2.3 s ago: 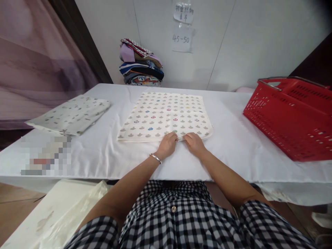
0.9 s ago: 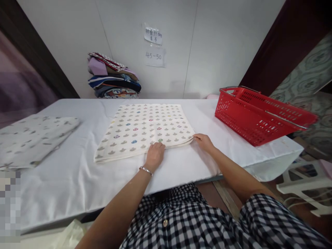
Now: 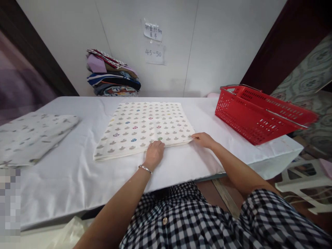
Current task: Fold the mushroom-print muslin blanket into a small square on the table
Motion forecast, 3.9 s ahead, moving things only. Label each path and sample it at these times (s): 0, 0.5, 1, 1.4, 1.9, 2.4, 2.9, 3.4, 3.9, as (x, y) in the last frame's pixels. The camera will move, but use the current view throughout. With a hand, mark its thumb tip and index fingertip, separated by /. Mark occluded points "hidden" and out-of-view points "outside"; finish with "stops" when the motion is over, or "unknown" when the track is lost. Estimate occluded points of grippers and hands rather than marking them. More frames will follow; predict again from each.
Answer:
left hand: (162, 147)/(164, 148) (162, 147)/(164, 148) (163, 147)/(164, 148) (162, 148)/(164, 148) (162, 148)/(164, 148) (165, 150)/(165, 149) (180, 143)/(180, 145) (180, 142)/(180, 147) (185, 146)/(186, 144)
right hand: (195, 140)/(190, 138) (194, 135)/(190, 135) (195, 139)/(191, 139) (194, 135)/(193, 134) (189, 136)/(191, 138) (189, 137)/(192, 137) (191, 132)/(190, 137) stops

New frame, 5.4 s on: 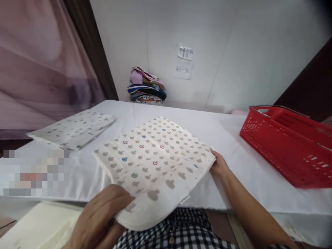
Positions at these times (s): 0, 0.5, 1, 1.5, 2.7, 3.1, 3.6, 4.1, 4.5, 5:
mushroom-print muslin blanket: (156, 163) (170, 151) (167, 73) (176, 136) (175, 133) (187, 74) (178, 132) (179, 141) (181, 143) (183, 142)
right hand: (209, 150)/(205, 148) (227, 142)/(224, 139) (234, 60)/(237, 54) (211, 156)/(212, 154) (213, 130)/(212, 126) (234, 87)/(236, 84) (215, 155)/(215, 152) (218, 164)/(215, 160) (152, 161)/(149, 158) (148, 152)/(147, 158)

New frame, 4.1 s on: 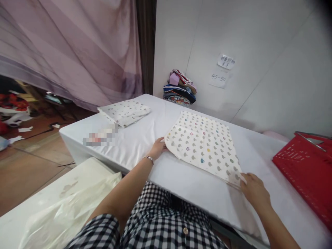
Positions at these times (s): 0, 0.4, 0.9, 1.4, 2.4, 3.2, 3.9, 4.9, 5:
left hand: (168, 143)/(167, 138) (171, 145)/(172, 146) (170, 143)/(169, 145) (173, 143)/(168, 140) (170, 145)/(166, 142) (168, 143)/(169, 144) (169, 146)/(166, 143) stops
right hand: (240, 179)/(237, 175) (178, 153)/(175, 149) (175, 145)/(173, 149) (176, 146)/(172, 148) (182, 143)/(178, 138) (173, 148)/(170, 145) (188, 140)/(185, 137) (174, 150)/(169, 147) (174, 150)/(169, 147)

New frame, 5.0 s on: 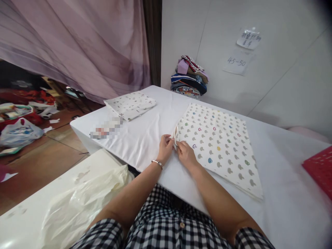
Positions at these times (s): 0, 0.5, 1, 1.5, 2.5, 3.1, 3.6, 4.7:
mushroom-print muslin blanket: (219, 141) (218, 142) (219, 142) (219, 142) (218, 141) (219, 142) (214, 142) (207, 139)
left hand: (174, 139)/(171, 137) (175, 140)/(172, 137) (176, 143)/(175, 144) (174, 141)/(173, 142) (174, 140)/(173, 143) (175, 140)/(172, 143) (168, 145)/(166, 146) (167, 147)/(165, 148)
right hand: (178, 148)/(173, 144) (179, 145)/(175, 143) (182, 144)/(178, 143) (181, 145)/(177, 144) (180, 144)/(177, 142) (176, 148)/(172, 145) (205, 163)/(202, 165) (212, 132)/(212, 130)

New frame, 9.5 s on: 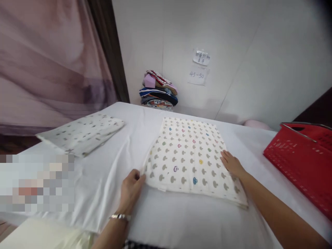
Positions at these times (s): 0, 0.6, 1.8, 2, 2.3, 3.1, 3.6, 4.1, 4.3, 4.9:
mushroom-print muslin blanket: (190, 154) (196, 160) (194, 159) (192, 158) stops
left hand: (143, 176)/(140, 181) (144, 177)/(141, 178) (153, 154)/(150, 160) (154, 153)/(149, 160) (153, 156)/(153, 159) (150, 152)/(151, 154) (150, 155)/(148, 151) (151, 156)/(149, 154) (151, 156)/(150, 157) (148, 154)/(148, 153)
right hand: (222, 157)/(220, 152) (159, 198)/(155, 181) (152, 186)/(146, 184) (152, 186)/(146, 184) (151, 187)/(146, 184) (151, 187)/(146, 181) stops

